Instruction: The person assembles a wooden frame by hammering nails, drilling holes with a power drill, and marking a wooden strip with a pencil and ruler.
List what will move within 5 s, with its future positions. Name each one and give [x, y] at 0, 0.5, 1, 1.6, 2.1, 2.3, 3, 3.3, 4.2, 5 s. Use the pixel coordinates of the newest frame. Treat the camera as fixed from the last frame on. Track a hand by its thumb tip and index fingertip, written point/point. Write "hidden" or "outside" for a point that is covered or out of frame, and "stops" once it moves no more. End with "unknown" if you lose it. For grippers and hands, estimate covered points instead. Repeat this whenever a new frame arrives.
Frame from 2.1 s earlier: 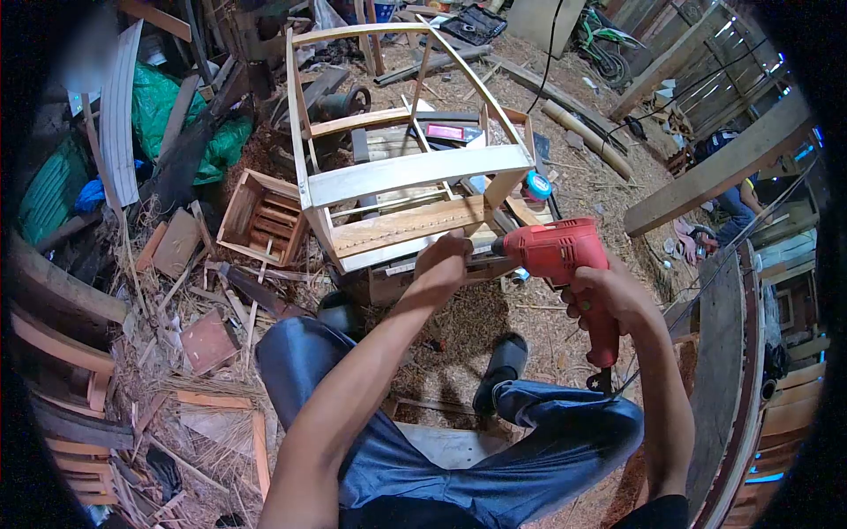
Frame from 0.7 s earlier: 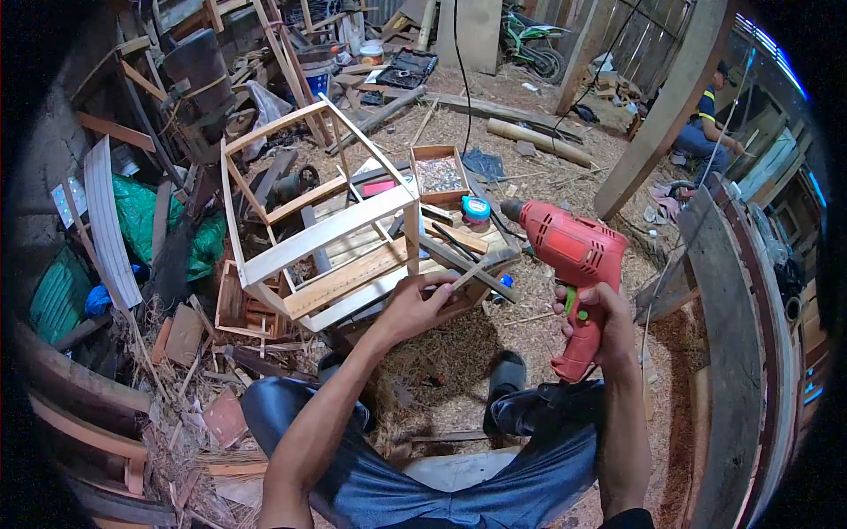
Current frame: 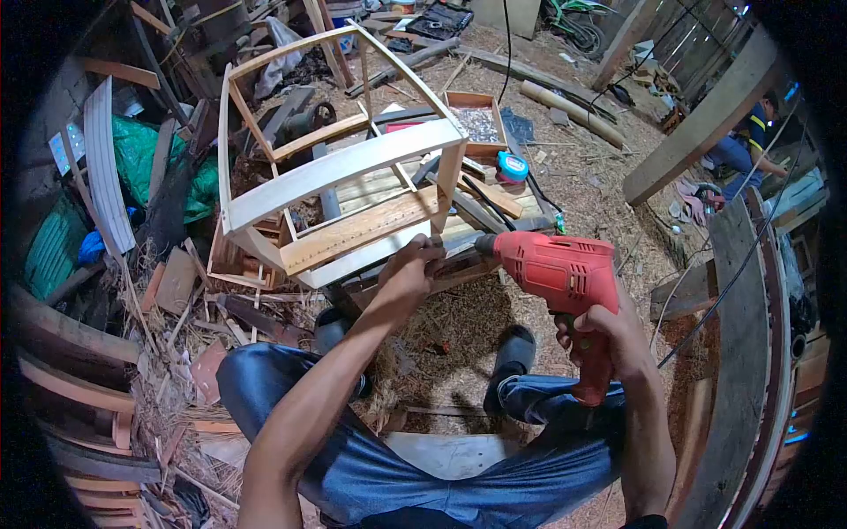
red power drill: [566, 274] [549, 271] [578, 262] [577, 264] [584, 256] [608, 239] [658, 236] [657, 234] [653, 237] [639, 264]
thin wooden strip: [447, 258] [444, 256] [454, 248] [463, 234] [465, 224] [488, 225] [539, 215] [536, 211] [511, 198] [485, 188]
left hand: [427, 266]/[441, 252] [433, 245]/[433, 251] [431, 266]/[443, 247] [438, 249]/[445, 236] [451, 240]/[453, 222] [481, 233]/[480, 224] [525, 232]/[524, 213] [521, 227]/[520, 208] [495, 215]/[495, 199] [468, 201]/[478, 196]
right hand: [586, 318]/[574, 277] [570, 315]/[556, 277] [603, 313]/[588, 265] [599, 318]/[586, 270] [607, 317]/[591, 262] [621, 306]/[605, 241] [662, 306]/[627, 254] [662, 303]/[629, 250] [655, 307]/[629, 260] [641, 348]/[635, 277]

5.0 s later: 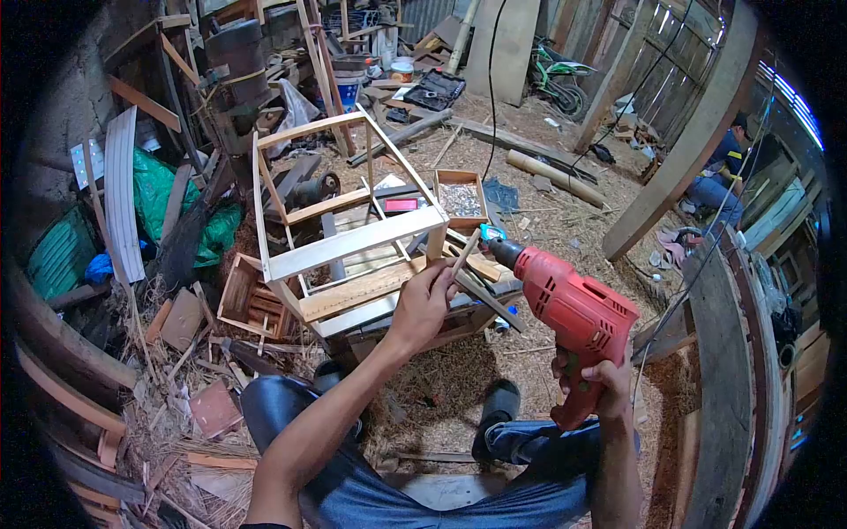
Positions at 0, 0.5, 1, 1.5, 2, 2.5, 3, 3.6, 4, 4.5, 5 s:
red power drill: [584, 308] [586, 306] [580, 307] [581, 306] [580, 305] [578, 305] [556, 298] [600, 309] [612, 314] [550, 325] [529, 320]
thin wooden strip: [462, 258] [461, 260] [460, 261] [460, 259] [461, 258] [458, 254] [474, 289] [525, 305] [465, 282] [418, 309] [414, 308]
left hand: [448, 268]/[458, 264] [449, 264]/[459, 263] [450, 266]/[459, 264] [450, 266]/[455, 261] [458, 269]/[451, 258] [452, 264]/[454, 257] [463, 295]/[463, 287] [513, 311]/[511, 303] [486, 290]/[480, 282] [396, 304]/[395, 302] [392, 302]/[391, 305]
right hand: [588, 372]/[583, 319] [595, 369]/[579, 321] [584, 374]/[582, 319] [588, 374]/[581, 318] [586, 370]/[580, 316] [583, 367]/[577, 314] [569, 335]/[575, 275] [600, 324]/[608, 296] [619, 342]/[620, 313] [564, 361]/[561, 317] [545, 350]/[539, 311]

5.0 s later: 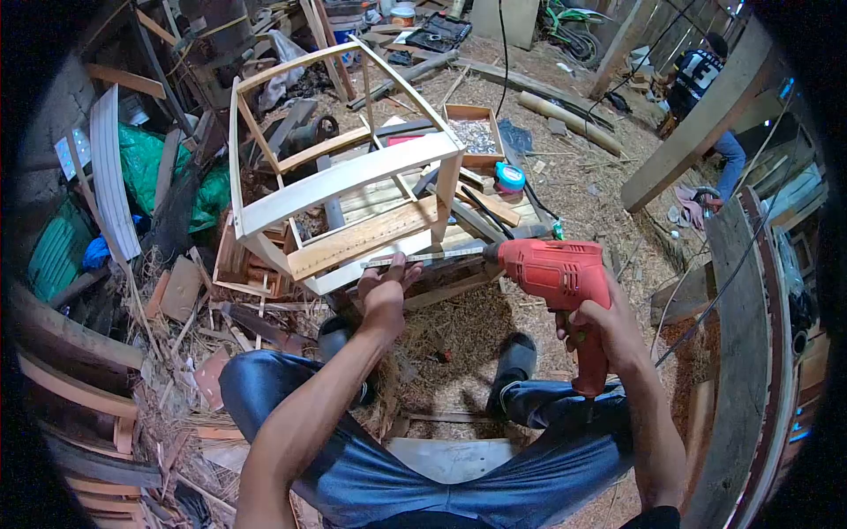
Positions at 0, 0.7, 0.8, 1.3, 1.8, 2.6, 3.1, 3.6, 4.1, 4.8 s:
red power drill: [561, 274] [551, 274] [550, 274] [542, 271] [509, 275] [480, 271] [487, 278] [414, 333] [297, 324] [330, 312]
right hand: [580, 311]/[572, 263] [577, 305]/[569, 262] [577, 306]/[569, 263] [575, 292]/[568, 259] [569, 286]/[560, 257] [565, 280]/[554, 251] [564, 281]/[551, 249] [565, 309]/[554, 259] [541, 305]/[529, 264] [541, 297]/[529, 253]

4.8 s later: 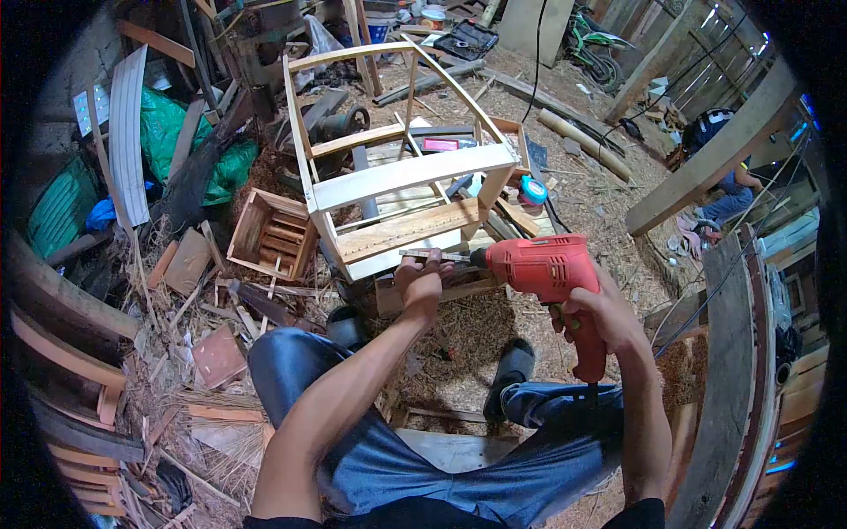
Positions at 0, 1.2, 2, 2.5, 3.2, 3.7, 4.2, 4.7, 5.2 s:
red power drill: [549, 268] [536, 270] [774, 308] [645, 289] [613, 271] stops
thin wooden strip: [446, 257] hidden [560, 312] [581, 314] [623, 299] [555, 243] [558, 269] [487, 241] [525, 250]
black marker pen: [508, 221] [508, 221] [508, 221] [508, 221] [508, 221] [525, 227] [593, 211] [604, 300] [626, 301]
right hand: [569, 299]/[559, 261] [551, 297]/[543, 262] [660, 301]/[657, 271] [582, 321]/[591, 298] [615, 303]/[610, 293] [536, 237]/[539, 220] [600, 235]/[593, 239] [565, 272]/[552, 262] [588, 278]/[580, 267]

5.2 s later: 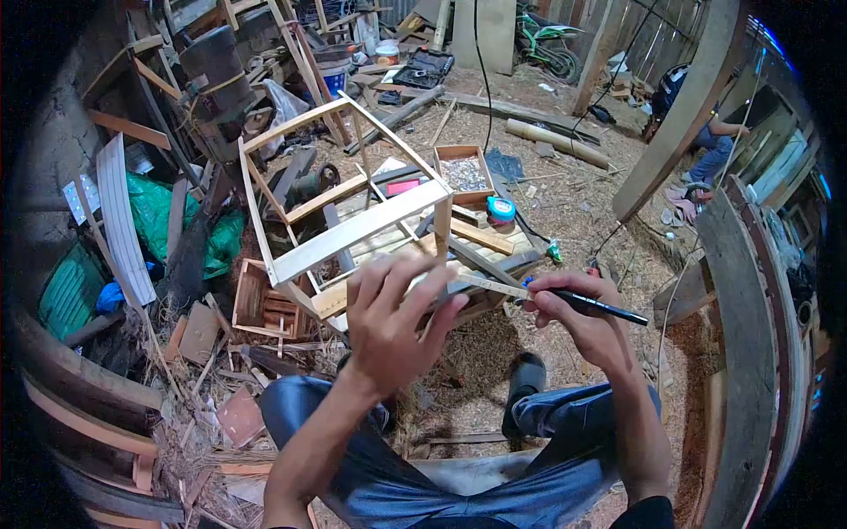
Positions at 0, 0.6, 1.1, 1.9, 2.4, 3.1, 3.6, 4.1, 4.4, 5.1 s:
thin wooden strip: [470, 280] [491, 312] [485, 318] [482, 318] [476, 318] [475, 319] [483, 312] [484, 301] [481, 306] [480, 306]
black marker pen: [592, 304] [595, 316] [578, 326] [580, 322] [581, 322] [583, 321] [607, 291] [609, 299] [594, 308] [601, 301]
left hand: [461, 297]/[447, 276] [480, 320]/[475, 303] [472, 325]/[471, 310] [469, 331]/[470, 307] [468, 328]/[457, 305] [469, 328]/[454, 305] [458, 321]/[466, 298] [459, 310]/[462, 293] [471, 316]/[469, 298] [469, 314]/[464, 301]
right hand: [539, 293]/[531, 283] [535, 313]/[535, 298] [516, 329]/[516, 318] [516, 325]/[516, 315] [520, 326]/[520, 317] [518, 324]/[520, 314] [551, 286]/[546, 277] [560, 290]/[556, 270] [544, 303]/[541, 279] [554, 297]/[546, 274]

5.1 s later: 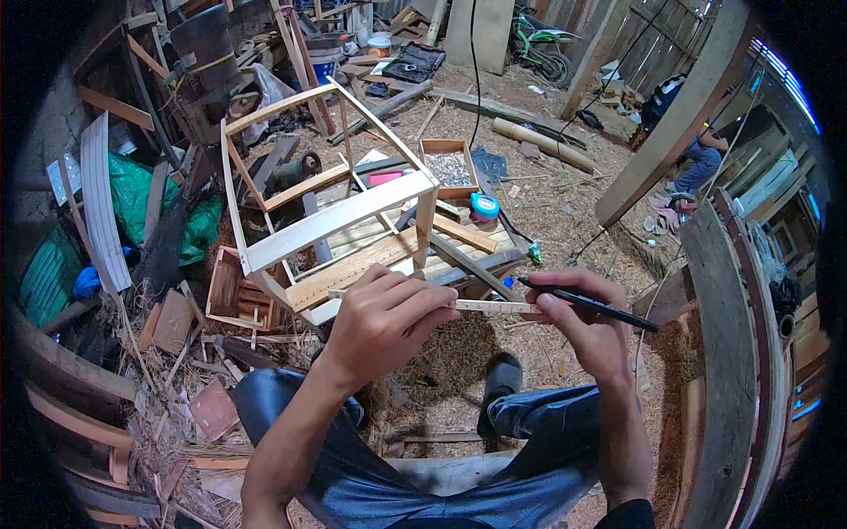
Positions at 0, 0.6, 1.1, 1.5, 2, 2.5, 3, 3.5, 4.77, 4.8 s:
thin wooden strip: [463, 304] [465, 305] [463, 303] [449, 293] [462, 304] [461, 301] stops
black marker pen: [589, 304] [590, 304] [589, 302] [604, 293] [609, 289] [613, 303] [607, 301] [607, 301] [604, 322] [605, 322]
left hand: [451, 312]/[447, 299] [451, 312]/[448, 297] [449, 311]/[447, 295] [437, 299]/[427, 285] [454, 312]/[447, 296] stops
right hand: [542, 298]/[534, 275] [542, 298]/[534, 274] [540, 295]/[532, 273] [559, 286]/[554, 262] [562, 281]/[555, 264] [566, 293]/[558, 284] [561, 283]/[549, 273] [560, 286]/[547, 275] [542, 310]/[546, 303] [543, 309]/[547, 303]

